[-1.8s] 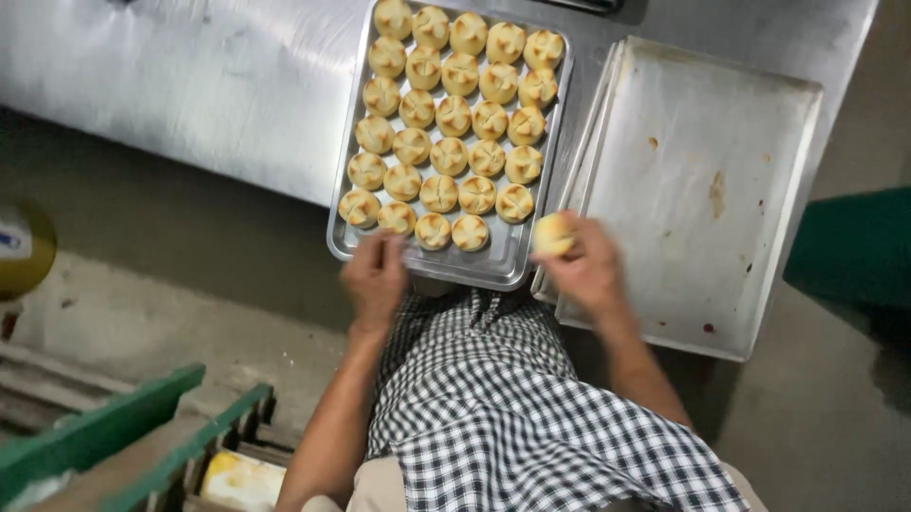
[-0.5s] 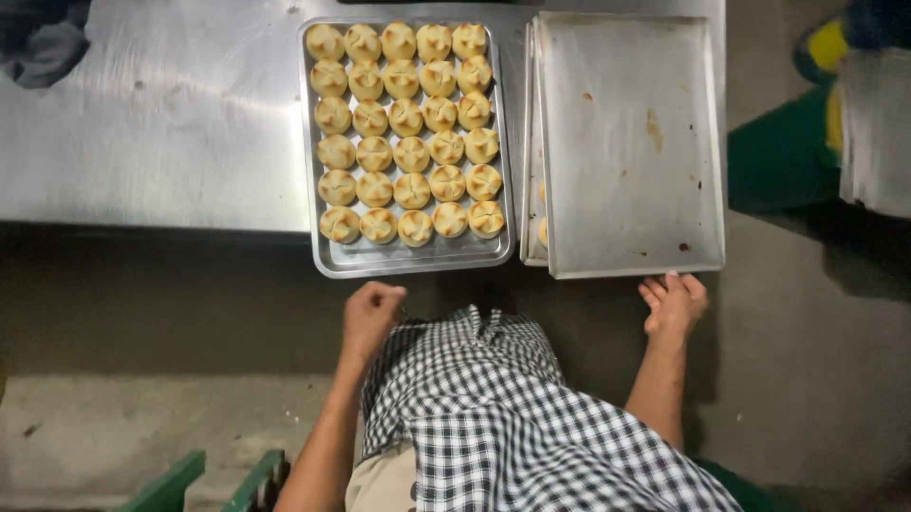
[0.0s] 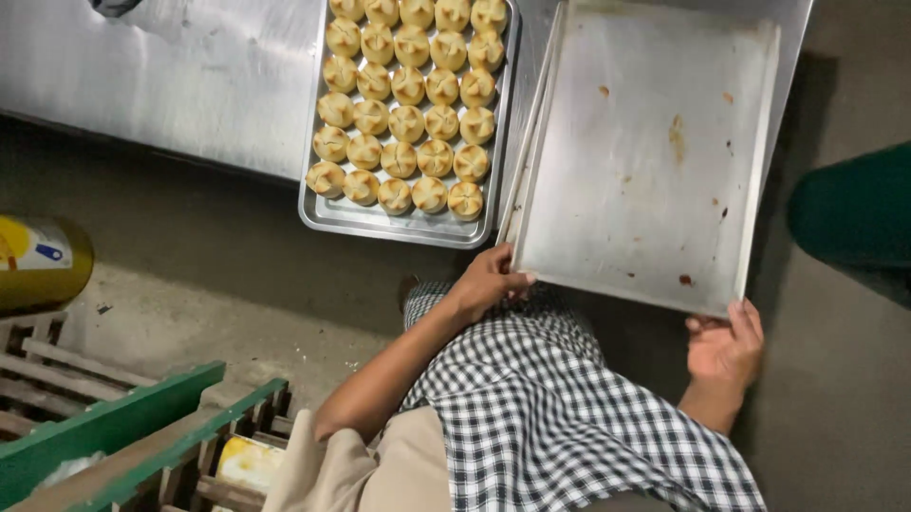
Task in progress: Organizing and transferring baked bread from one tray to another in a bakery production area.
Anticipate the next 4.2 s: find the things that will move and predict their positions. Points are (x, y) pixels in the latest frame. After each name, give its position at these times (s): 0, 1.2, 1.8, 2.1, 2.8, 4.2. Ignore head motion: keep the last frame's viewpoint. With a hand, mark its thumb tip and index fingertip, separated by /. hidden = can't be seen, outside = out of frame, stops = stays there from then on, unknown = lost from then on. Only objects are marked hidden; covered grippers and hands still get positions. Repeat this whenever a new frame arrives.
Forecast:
empty stained metal baking tray: (648, 156) outside outside outside hidden hidden
round golden bun: hidden (548, 235) (548, 235) (548, 235) (543, 231) (299, 206)
round golden bun: hidden hidden (606, 236) (606, 236) (597, 236) (304, 205)
left hand: (531, 282)/(529, 266) (263, 239)/(262, 232) (391, 202)/(396, 185) (510, 259)/(533, 223) (537, 250)/(547, 225) (313, 234)/(289, 182)
right hand: (734, 304)/(733, 290) outside (572, 249)/(582, 236) (608, 270)/(620, 245) (581, 255)/(602, 217) (339, 234)/(347, 212)

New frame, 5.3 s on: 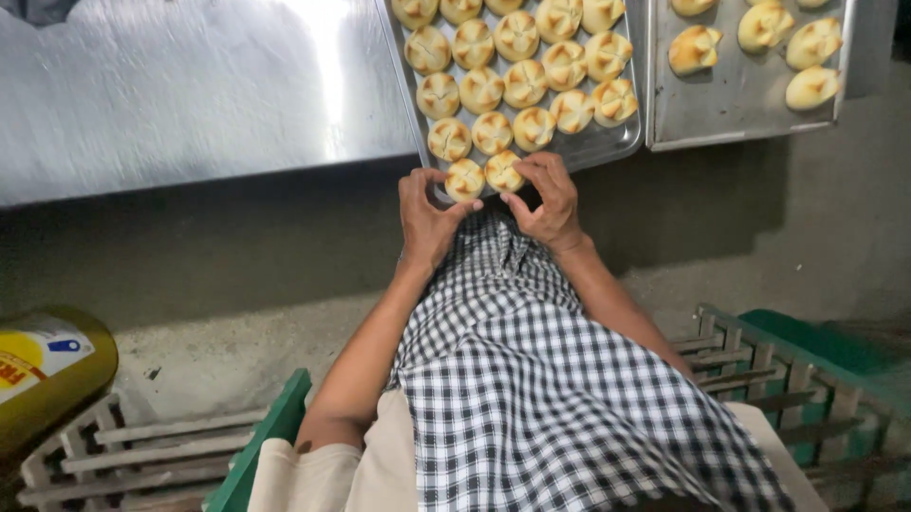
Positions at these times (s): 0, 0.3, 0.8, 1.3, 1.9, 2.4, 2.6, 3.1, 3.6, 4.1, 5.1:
round golden bun: (464, 179) (471, 181) (457, 184) (395, 236) stops
round golden bun: (504, 171) (512, 174) (500, 179) (428, 229) stops
round golden bun: (695, 50) (695, 50) (695, 50) (695, 50) (643, 81) (489, 204) (509, 194) (538, 193) stops
round golden bun: (723, 6) (723, 6) (723, 6) (723, 6) (723, 6) (723, 6) (723, 6) (723, 6) (723, 6) (683, 25) (501, 211)
left hand: (477, 205)/(441, 181) (479, 208)/(444, 182) (459, 206)/(438, 179) (442, 227)/(406, 190) (459, 226)/(432, 198) (463, 231)/(437, 193) (478, 222)/(464, 176) (476, 224)/(477, 180) (505, 223)/(479, 156) (508, 210)/(492, 149) (491, 236)/(495, 189)
right hand: (508, 196)/(520, 166) (511, 197)/(524, 166) (502, 204)/(516, 170) (595, 176)/(603, 156) (629, 99)/(658, 65) (479, 234)/(494, 185) (487, 222)/(503, 182) (499, 218)/(506, 173) (675, 67)/(703, 14) (682, 36)/outside (504, 226)/(518, 182)

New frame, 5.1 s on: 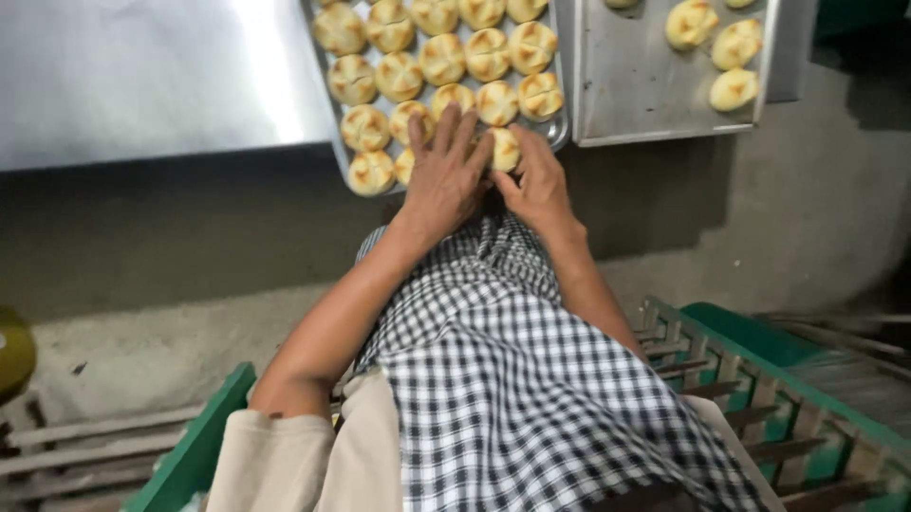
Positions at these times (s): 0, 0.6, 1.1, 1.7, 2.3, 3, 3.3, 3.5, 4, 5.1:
round golden bun: (501, 149) (450, 184) stops
round golden bun: (692, 24) (692, 24) (628, 73) (552, 121) (491, 176) stops
left hand: (486, 181)/(492, 130) (523, 163)/(517, 120) (515, 166)/(505, 125) (543, 156)/(532, 90) (536, 155)/(496, 77) (533, 152)/(488, 89) (620, 55)/outside outside outside outside
right hand: (497, 172)/(513, 125) (680, 55)/outside (626, 90)/(648, 39) (561, 146)/(570, 110) (563, 128)/(603, 48) (596, 133)/(642, 53) (739, 46)/(768, 8) (708, 18)/outside outside outside

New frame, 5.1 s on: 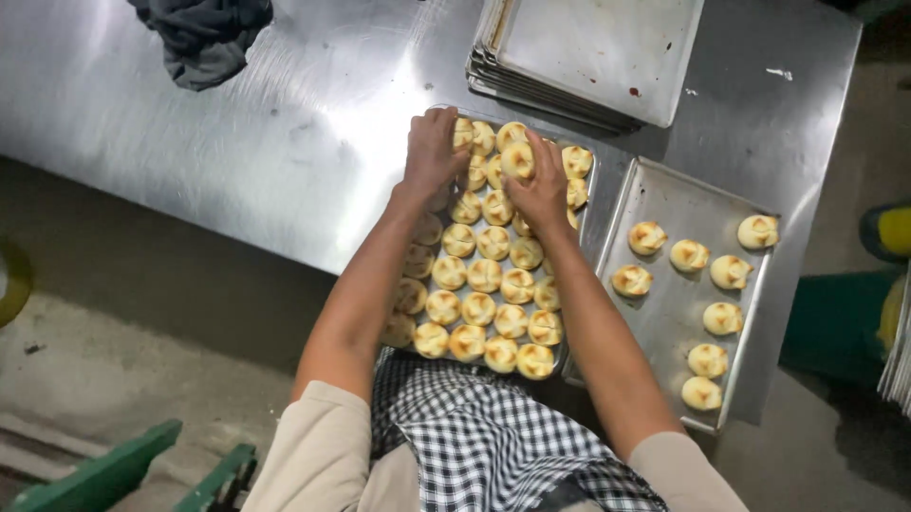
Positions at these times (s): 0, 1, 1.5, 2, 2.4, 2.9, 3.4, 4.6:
round golden bun: (518, 159) (501, 149) stops
round golden bun: (646, 238) (646, 238) (646, 238) (651, 243) (572, 185) hidden hidden (538, 166)
round golden bun: (689, 256) (689, 256) (689, 256) (689, 256) (692, 261) (585, 177) (559, 171) (571, 176)
round golden bun: (632, 280) (632, 280) (632, 280) (632, 280) (632, 280) (632, 280) (632, 280) (469, 193)
round golden bun: (730, 272) (730, 272) (730, 272) (730, 272) (730, 272) (730, 272) (730, 272) (655, 243)
left hand: (462, 157)/(455, 109) (458, 164)/(460, 115) (514, 175)/(505, 144) (669, 254)/(676, 240) (598, 209)/(618, 174) (534, 173)/(551, 139) (538, 169)/(550, 139) (488, 218)/(476, 176)
right hand: (508, 180)/(529, 134) (481, 165)/(509, 124) (618, 254)/(627, 236) (735, 320)/(757, 294) (695, 276)/(720, 249) (581, 196)/(602, 161) (557, 190)/(575, 145) (643, 258)/(677, 244)

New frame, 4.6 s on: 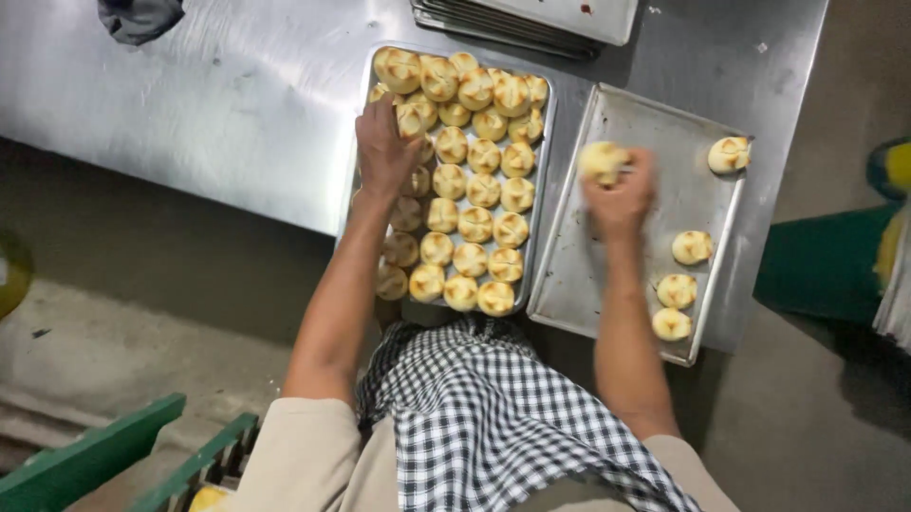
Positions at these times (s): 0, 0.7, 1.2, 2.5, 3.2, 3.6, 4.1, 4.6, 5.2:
round golden bun: (604, 162) (442, 124) stops
round golden bun: (676, 290) (676, 290) (676, 290) (569, 207) (512, 139) stops
round golden bun: (692, 247) (692, 247) (692, 247) (692, 247) (692, 247) (692, 247) (565, 211) (404, 165) (401, 157)
round golden bun: (729, 155) (729, 155) (729, 155) (729, 155) (729, 155) (729, 155) (723, 159) (530, 196) (437, 161)
left hand: (422, 143)/(400, 94) (404, 139)/(385, 87) (536, 182)/(532, 152) (484, 151)/(486, 116) (483, 140)/(480, 98) (662, 255)/(675, 214) (705, 265)/(718, 249) (416, 184)/(393, 144) (399, 178)/(380, 133)
right hand: (587, 176)/(621, 156) (426, 136)/(447, 102) (620, 266)/(646, 250) (561, 216)/(589, 189) (503, 151)/(533, 118) (717, 169)/(754, 142) (716, 168)/(748, 138) (525, 206)/(548, 169) (421, 184)/(444, 149)

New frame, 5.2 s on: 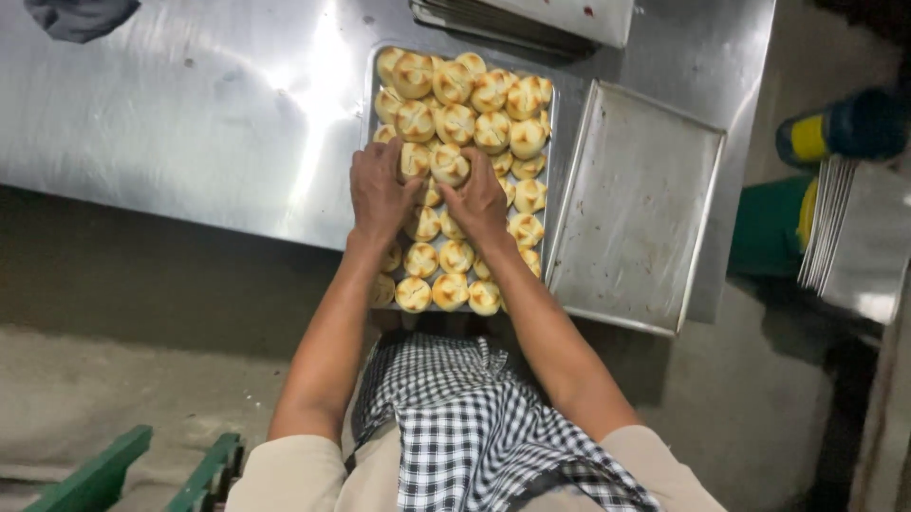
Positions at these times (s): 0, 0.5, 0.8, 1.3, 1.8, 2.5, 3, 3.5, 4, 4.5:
left hand: (417, 184)/(400, 139) (582, 271)/(572, 249) (716, 377)/(703, 360) (802, 323)/(788, 320) outside (897, 89)/(873, 86) (784, 95)/(756, 102) (784, 102)/(758, 108) (803, 94)/(778, 95) (895, 52)/(861, 50)
right hand: (442, 189)/(465, 153) (627, 318)/(639, 302) (748, 406)/(750, 397) (845, 352)/(859, 333) (847, 259)/(844, 249) (812, 107)/(801, 108) outside outside outside outside

